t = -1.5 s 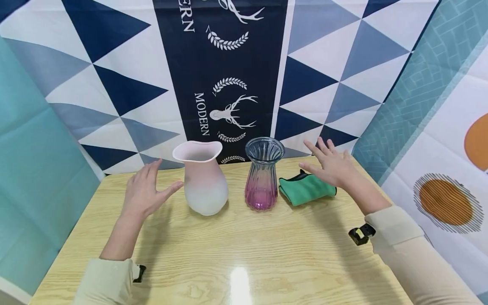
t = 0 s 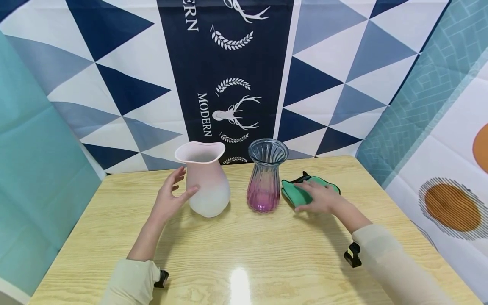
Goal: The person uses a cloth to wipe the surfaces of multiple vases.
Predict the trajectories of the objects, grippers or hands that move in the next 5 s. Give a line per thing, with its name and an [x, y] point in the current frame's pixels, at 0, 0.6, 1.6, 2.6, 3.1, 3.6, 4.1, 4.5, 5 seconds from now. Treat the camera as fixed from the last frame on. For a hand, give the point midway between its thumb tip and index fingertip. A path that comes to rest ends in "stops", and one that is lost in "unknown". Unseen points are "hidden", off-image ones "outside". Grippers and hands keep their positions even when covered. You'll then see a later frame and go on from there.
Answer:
green cloth: [307, 191] [307, 190] [303, 187] [309, 184] [309, 187] [302, 194] [285, 199] [261, 196] [241, 185]
right hand: [303, 196] [307, 196] [304, 185] [311, 177] [309, 181] [302, 186] [287, 194] [265, 189] [246, 177]

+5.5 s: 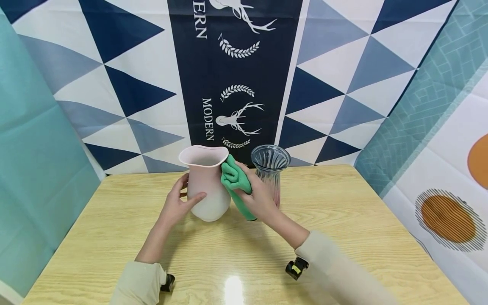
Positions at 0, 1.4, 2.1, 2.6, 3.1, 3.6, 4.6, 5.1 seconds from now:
green cloth: [238, 184] [230, 195] [231, 201] [233, 190] [230, 191] [233, 201] [238, 202] [231, 191]
right hand: [241, 175] [233, 184] [231, 190] [235, 176] [230, 176] [234, 185] [238, 185] [230, 174]

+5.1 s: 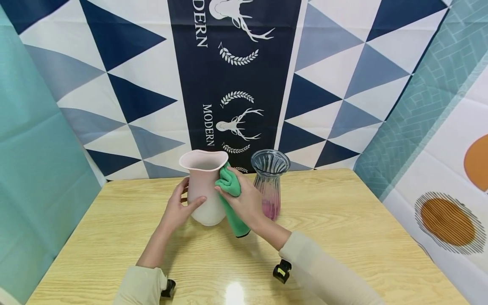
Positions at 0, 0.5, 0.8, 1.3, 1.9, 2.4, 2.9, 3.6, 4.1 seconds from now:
green cloth: [231, 195] [233, 201] [236, 208] [241, 205] [237, 193] [235, 193] [238, 201] [244, 217] [244, 216]
left hand: [205, 186] [209, 188] [209, 188] [209, 188] [209, 188] [210, 187] [209, 188] [209, 186] [213, 179]
right hand: [231, 178] [232, 185] [235, 191] [239, 188] [234, 175] [232, 174] [234, 184] [239, 198] [240, 195]

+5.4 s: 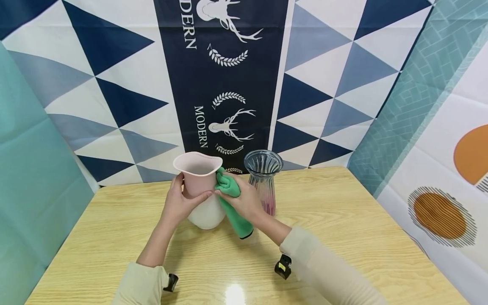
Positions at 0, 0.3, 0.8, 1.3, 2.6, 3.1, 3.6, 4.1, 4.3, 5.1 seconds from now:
green cloth: [231, 199] [234, 204] [237, 213] [240, 220] [231, 198] [233, 202] [238, 212] [241, 220] [241, 220] [239, 213]
right hand: [228, 182] [229, 188] [233, 195] [235, 202] [227, 178] [229, 185] [233, 194] [235, 201] [235, 202] [235, 194]

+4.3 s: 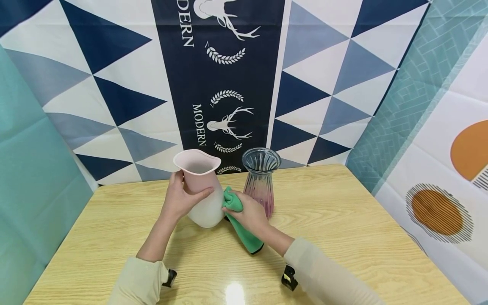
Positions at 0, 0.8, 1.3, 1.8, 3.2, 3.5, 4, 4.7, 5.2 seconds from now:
green cloth: [239, 218] [237, 210] [232, 194] [229, 195] [235, 209] [236, 215] [239, 220] [237, 211] [231, 195]
right hand: [233, 200] [233, 192] [229, 176] [224, 176] [231, 192] [232, 198] [234, 203] [233, 196] [227, 179]

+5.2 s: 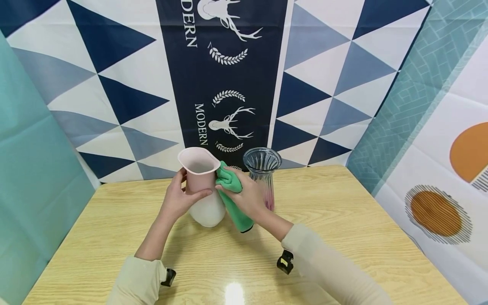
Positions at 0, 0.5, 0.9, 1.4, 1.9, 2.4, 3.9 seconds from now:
green cloth: [233, 193] [230, 193] [230, 194] [232, 199] [235, 207] [238, 216] [231, 192]
right hand: [229, 178] [226, 175] [226, 176] [228, 183] [231, 192] [234, 200] [228, 175]

